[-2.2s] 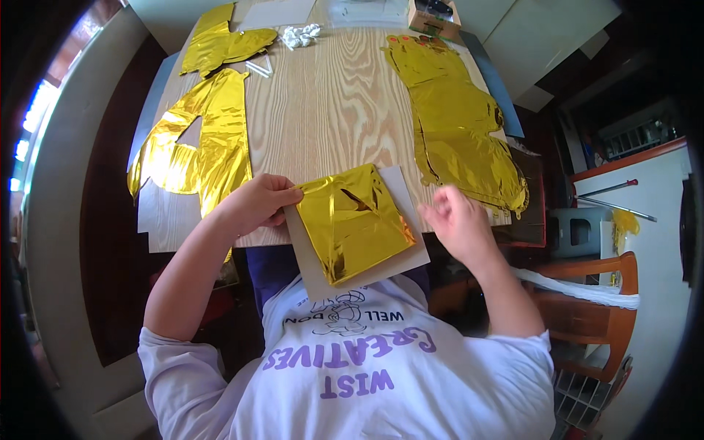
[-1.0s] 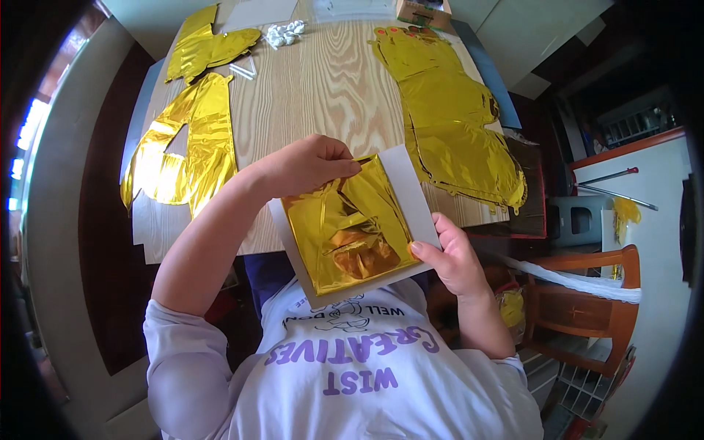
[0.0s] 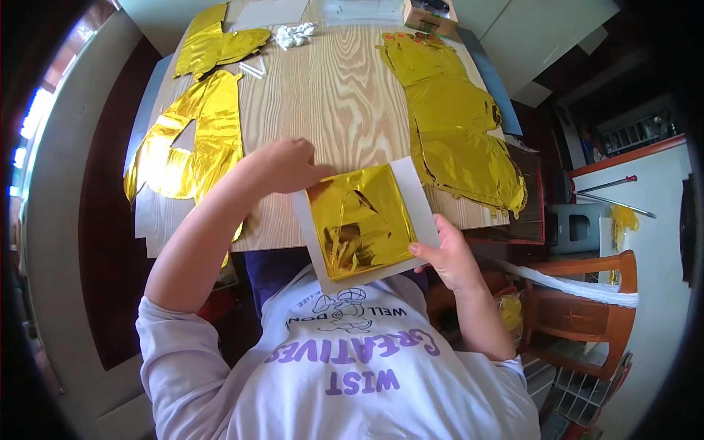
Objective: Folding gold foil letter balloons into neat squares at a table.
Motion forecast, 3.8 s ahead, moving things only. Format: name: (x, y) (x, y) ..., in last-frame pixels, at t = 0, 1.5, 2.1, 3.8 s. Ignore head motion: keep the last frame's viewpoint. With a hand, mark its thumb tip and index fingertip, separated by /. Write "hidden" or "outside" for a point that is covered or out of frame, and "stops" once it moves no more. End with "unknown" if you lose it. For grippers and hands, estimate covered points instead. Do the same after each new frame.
long folded gold foil letter balloon: (361, 222) (357, 212) (358, 206) (355, 192)
grey cardboard sheet: (366, 225) (366, 214) (366, 208) (353, 200)
left hand: (323, 175)/(313, 171) (381, 156)/(361, 156) (357, 157)/(345, 150) (356, 202)/(342, 149)
right hand: (411, 244)/(412, 220) (412, 235)/(422, 205) (407, 227)/(426, 195) (378, 200)/(385, 164)

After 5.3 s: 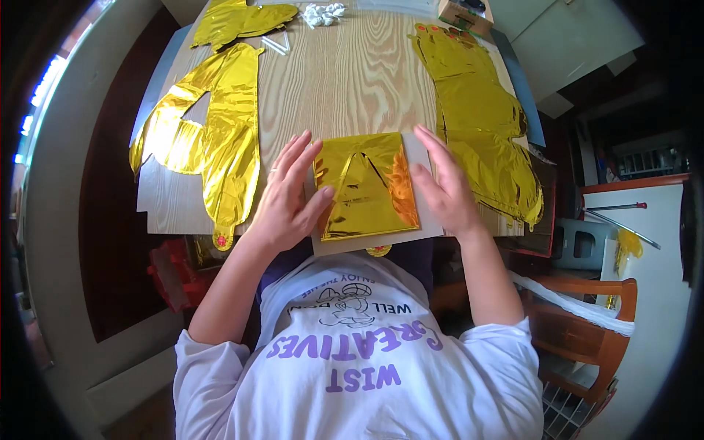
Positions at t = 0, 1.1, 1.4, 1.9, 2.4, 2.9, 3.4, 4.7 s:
long folded gold foil letter balloon: (365, 185) (364, 185) (363, 185) (361, 184) (360, 182) (368, 86) (355, 138) (355, 127)
grey cardboard sheet: (374, 194) (370, 191) (369, 191) (367, 193) (366, 191) (374, 98) (373, 168) (368, 163)
left hand: (331, 192)/(319, 143) (351, 253)/(346, 197) (345, 257)/(344, 201) (338, 259)/(332, 189) (317, 248)/(334, 202) (302, 118)/(317, 85) (318, 204)/(329, 171) (326, 203)/(310, 147)
right hand: (410, 170)/(417, 135) (411, 246)/(408, 212) (412, 247)/(407, 215) (409, 251)/(411, 214) (422, 239)/(404, 210) (460, 127)/(448, 98) (423, 198)/(415, 174) (393, 162)/(406, 155)

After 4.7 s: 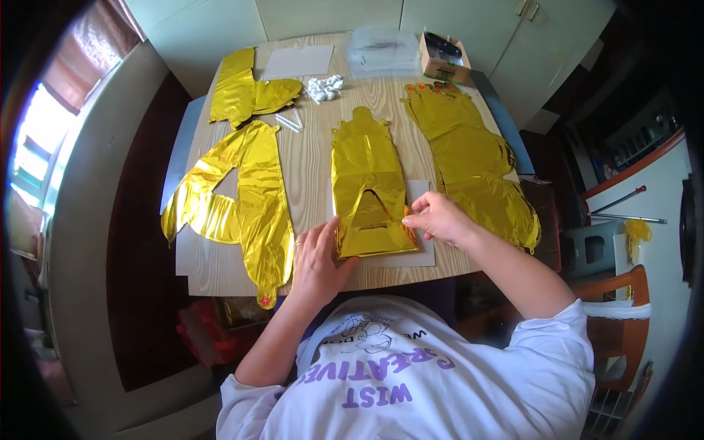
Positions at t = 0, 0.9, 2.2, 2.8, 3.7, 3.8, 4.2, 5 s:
long folded gold foil letter balloon: (368, 194) (366, 198) (387, 209) (380, 216) (380, 200) (379, 200) (377, 200) (377, 191)
grey cardboard sheet: (383, 222) (383, 221) (388, 230) (381, 163) stops
left hand: (352, 262)/(334, 216) (351, 253)/(328, 209) (362, 273)/(361, 220) (335, 233)/(328, 189) (368, 261)/(364, 221) (369, 262)/(364, 222) (377, 265)/(369, 222) (385, 274)/(377, 230)
right hand: (403, 219)/(413, 210) (404, 239)/(412, 207) (431, 278)/(430, 263) (436, 256)/(435, 240) (420, 231)/(426, 208) (421, 237)/(427, 214) (423, 260)/(427, 228) (367, 126)/(382, 118)

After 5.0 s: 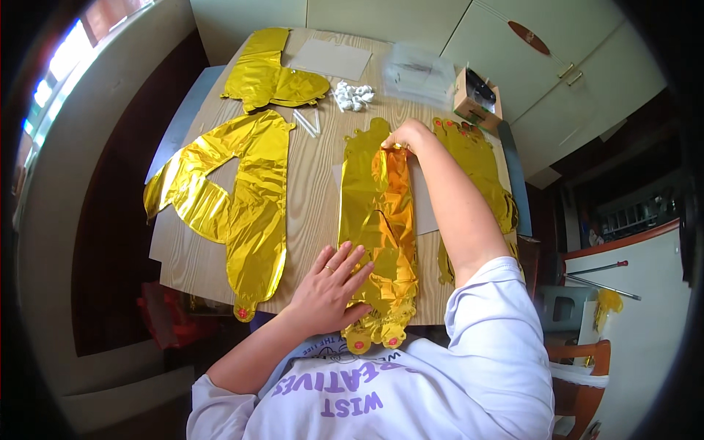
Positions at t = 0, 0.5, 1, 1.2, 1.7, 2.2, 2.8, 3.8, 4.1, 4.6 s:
long folded gold foil letter balloon: (377, 220) (379, 215) (379, 212) (377, 212) (376, 210) (379, 211) (379, 223) (365, 230) (358, 227) (367, 227)
grey cardboard sheet: (387, 196) (387, 196) (387, 196) (387, 196) (387, 196) (387, 196) (387, 196) (410, 206) (404, 196) (454, 207)
left hand: (368, 308)/(371, 263) (369, 309)/(371, 263) (370, 306)/(372, 262) (369, 306)/(372, 261) (370, 306)/(373, 261) (370, 305)/(372, 259) (348, 289)/(355, 262) (334, 301)/(339, 274) (328, 301)/(332, 273) (336, 300)/(342, 271)
right hand: (383, 147)/(399, 143) (381, 144)/(388, 132) (385, 129)/(396, 121) (382, 132)/(395, 121) (384, 129)/(398, 114) (388, 125)/(403, 113) (404, 283)/(407, 256) (411, 243)/(424, 225) (402, 235)/(404, 229) (461, 244)/(462, 243)

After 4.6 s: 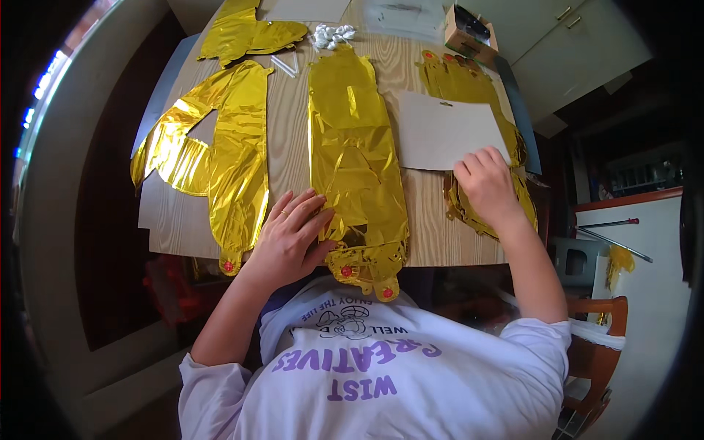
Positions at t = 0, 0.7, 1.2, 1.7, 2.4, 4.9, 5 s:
left hand: (328, 243)/(331, 210) (321, 206)/(324, 177) (317, 203)/(322, 173) (315, 146)/(312, 122) (358, 196)/(331, 151) unknown
right hand: (464, 174)/(464, 174) (376, 221)/(376, 185) (327, 268)/(324, 242) (326, 276)/(319, 242) (403, 132)/(404, 141) (400, 180)/(405, 184) (400, 182)/(405, 186)

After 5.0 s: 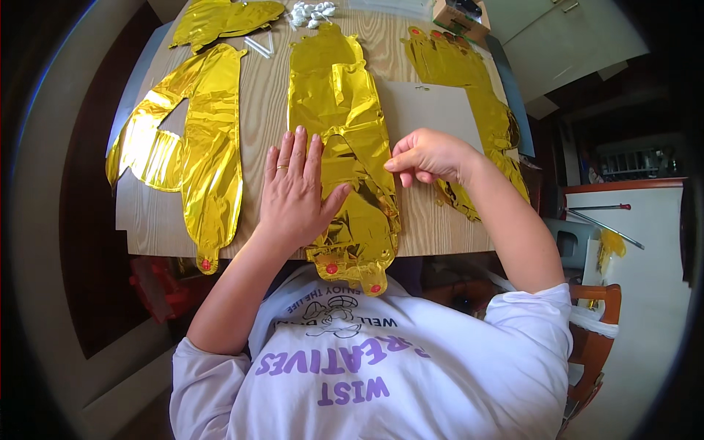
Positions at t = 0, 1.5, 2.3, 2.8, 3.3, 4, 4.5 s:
right hand: (386, 166)/(392, 170) (393, 214)/(401, 220) (394, 214)/(400, 222) (392, 218)/(400, 224) (396, 217)/(399, 224) (392, 219)/(396, 225) (388, 219)/(390, 223)

